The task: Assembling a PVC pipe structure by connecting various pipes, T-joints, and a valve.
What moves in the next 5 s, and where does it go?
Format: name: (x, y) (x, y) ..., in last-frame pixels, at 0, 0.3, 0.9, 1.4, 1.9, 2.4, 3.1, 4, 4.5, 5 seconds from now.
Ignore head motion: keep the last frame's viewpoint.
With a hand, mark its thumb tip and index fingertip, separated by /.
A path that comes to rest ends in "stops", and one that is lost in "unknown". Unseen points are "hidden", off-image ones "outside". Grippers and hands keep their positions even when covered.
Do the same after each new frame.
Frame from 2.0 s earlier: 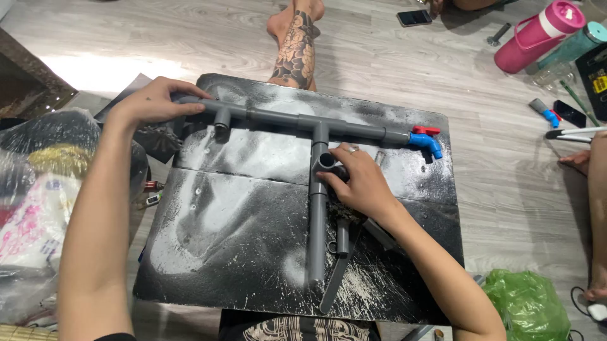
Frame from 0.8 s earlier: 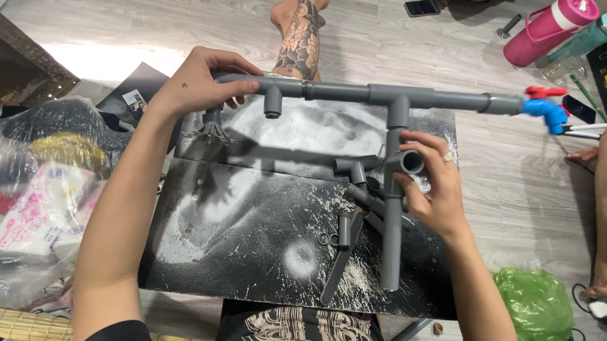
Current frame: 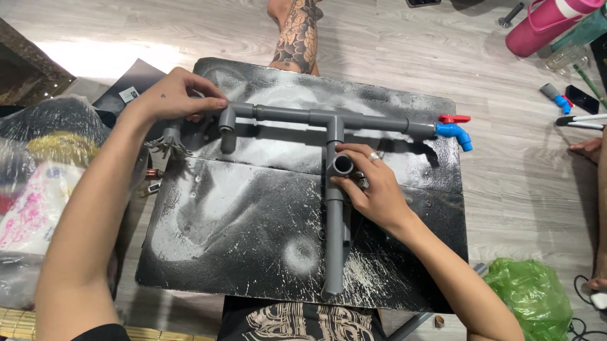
grey PVC pipe assembly with blue tap: (336, 123) (324, 127) (312, 117) (326, 114) stops
grey PVC T-joint: (355, 160) (355, 160) (355, 160) (382, 151) (388, 140) (371, 154) stops
grey PVC pipe with coupling: (391, 199) (391, 199) (391, 199) (391, 199) (391, 199) (391, 199) (388, 198) (344, 193) (347, 190) (322, 127)
left hand: (223, 107)/(225, 103) (195, 100)/(198, 82) (220, 98)/(232, 79) (335, 181)/(346, 151) (332, 179)/(336, 147) (330, 180)/(334, 149) (329, 180)/(332, 145) (342, 203)/(347, 178) (347, 206)/(348, 176) (330, 152)/(325, 125)
right hand: (335, 180)/(337, 155) (318, 172)/(323, 151) (359, 169)/(364, 142) (389, 167)/(386, 150) (397, 157)/(405, 143) (401, 179)/(397, 177) (388, 209)/(391, 188) (351, 214)/(354, 185) (351, 211)/(350, 185) (372, 183)/(376, 168)

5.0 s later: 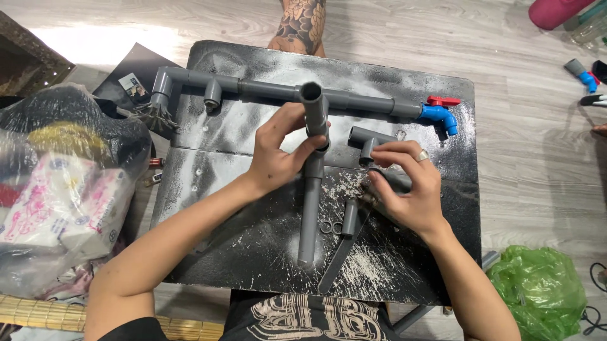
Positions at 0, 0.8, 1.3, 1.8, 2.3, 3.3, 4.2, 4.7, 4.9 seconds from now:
grey PVC pipe with coupling: (315, 114) (335, 123) (333, 124) (334, 123) (331, 123) (328, 127) (327, 125) stops
grey PVC pipe with angled cut end: (396, 180) (396, 180) (396, 180) (396, 180) (396, 180) (396, 180) (402, 168) (398, 192) (407, 179)
left hand: (326, 140)/(319, 111) (333, 147)/(331, 109) (333, 150)/(329, 111) (332, 150)/(329, 117) (330, 152)/(327, 122) (329, 159)/(329, 124) (325, 156)/(324, 120) stops
right hand: (372, 171)/(375, 155) (374, 167)/(375, 153) (373, 169)/(376, 153) (374, 169)/(375, 154) (380, 166)/(380, 154) (387, 162)/(395, 134) (381, 180)/(389, 163) (365, 211)/(375, 189) (369, 179)/(387, 172)

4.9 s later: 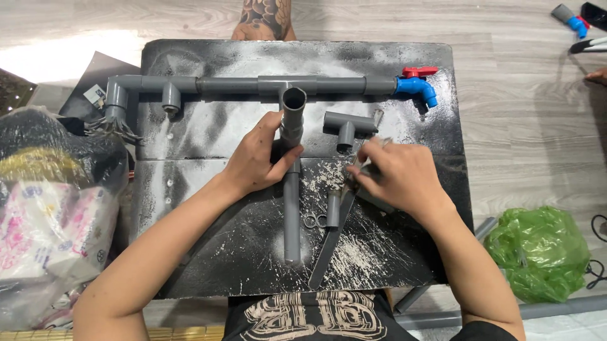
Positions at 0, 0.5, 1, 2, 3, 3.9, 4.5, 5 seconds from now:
grey PVC T-joint: (348, 126) (348, 126) (353, 126) (348, 154) (352, 142) (341, 168) (323, 191) (324, 180)
grey PVC pipe with angled cut end: (370, 172) (382, 147) (402, 135) (374, 177) (375, 177) (347, 221) hidden hidden
left hand: (299, 150)/(289, 112) (298, 152)/(285, 107) (298, 153)/(283, 108) (298, 153)/(283, 108) (296, 153)/(283, 108) (298, 183)/(290, 172) (306, 187)/(317, 182) (305, 178)/(318, 175)
right hand: (349, 169)/(367, 160) (370, 141)/(381, 130) (379, 129)/(386, 126) (358, 165)/(368, 162) (362, 153)/(375, 152) (359, 182)/(366, 178) (340, 206)/(344, 201) (354, 192)/(348, 190)

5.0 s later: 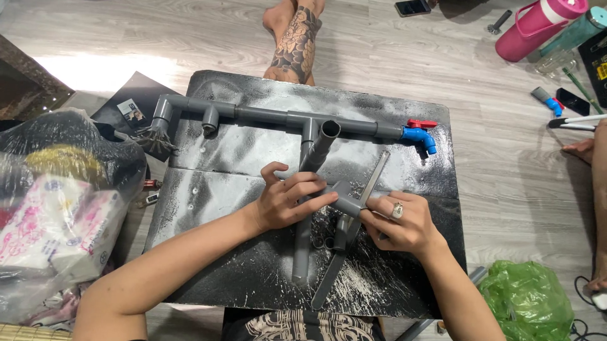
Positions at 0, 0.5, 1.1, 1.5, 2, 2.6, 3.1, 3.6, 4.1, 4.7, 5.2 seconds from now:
grey PVC pipe with angled cut end: hidden hidden (374, 215) (368, 208) (368, 203) (373, 207) (373, 210) (365, 210) (365, 209) (380, 231) (379, 232)
right hand: (366, 215)/(362, 212) (369, 216)/(364, 212) (372, 211)/(371, 211) (376, 207)/(373, 206) (378, 204)/(372, 201) (373, 207)/(368, 203) (368, 211)/(366, 205) (360, 212)/(360, 207) (357, 211)/(357, 205) (359, 215)/(359, 209) (356, 217)/(355, 209)

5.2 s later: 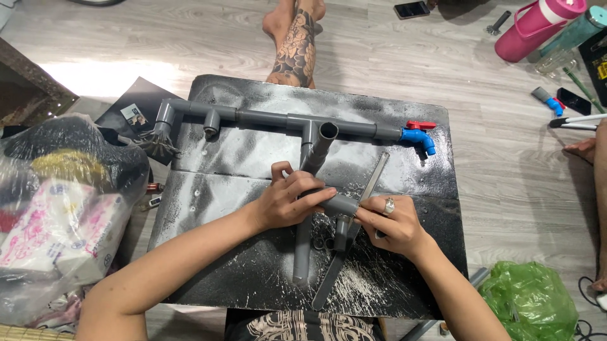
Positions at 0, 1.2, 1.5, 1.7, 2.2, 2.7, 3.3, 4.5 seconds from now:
grey PVC T-joint: (338, 204) (337, 207) (336, 206) (336, 207) (335, 196) (327, 194) (321, 190) (310, 199)
grey PVC pipe with angled cut end: (379, 233) (374, 236) (373, 237) (373, 238) (388, 227) (394, 186) (377, 179) (359, 197)
left hand: (326, 211)/(334, 192) (326, 215)/(332, 199) (326, 214)/(333, 199) (325, 214)/(334, 200) (327, 210)/(333, 180) (318, 203)/(318, 181) (313, 201)/(317, 176) (329, 208)/(319, 181)
right hand: (356, 218)/(355, 211) (358, 225)/(355, 216) (357, 224)/(353, 215) (358, 226)/(353, 216) (365, 208)/(362, 197) (391, 193)/(388, 173) (375, 196)/(394, 196) (364, 205)/(362, 197)

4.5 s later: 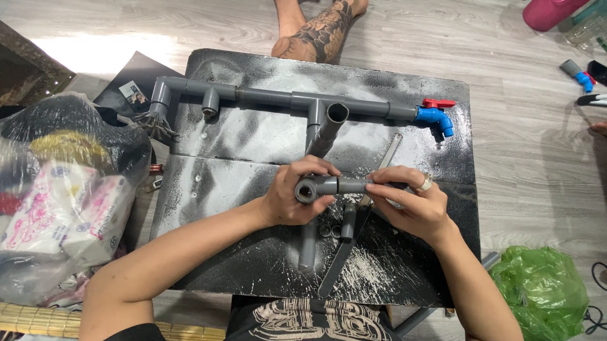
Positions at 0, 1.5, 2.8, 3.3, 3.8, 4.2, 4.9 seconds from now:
grey PVC T-joint: (313, 188) (309, 197) (305, 209) (295, 189) (296, 193) (297, 196) (296, 202)
grey PVC pipe with angled cut end: (365, 186) (376, 187) (350, 204) (340, 172) (340, 176) (342, 179) (341, 184)
short grey PVC pipe piece: (348, 223) (348, 223) (348, 223) (347, 220) (387, 197) (381, 170) (379, 174)
left hand: (333, 198)/(323, 169) (339, 198)/(332, 175) (338, 215)/(335, 197) (331, 188)/(324, 173) (331, 190)/(324, 172) (331, 194)/(326, 176) (331, 196)/(328, 182)
right hand: (371, 193)/(369, 185) (389, 189)/(397, 177) (352, 212)/(350, 192) (351, 222)/(357, 189) (362, 219)/(371, 208) (393, 168)/(387, 174) (387, 174)/(383, 170)

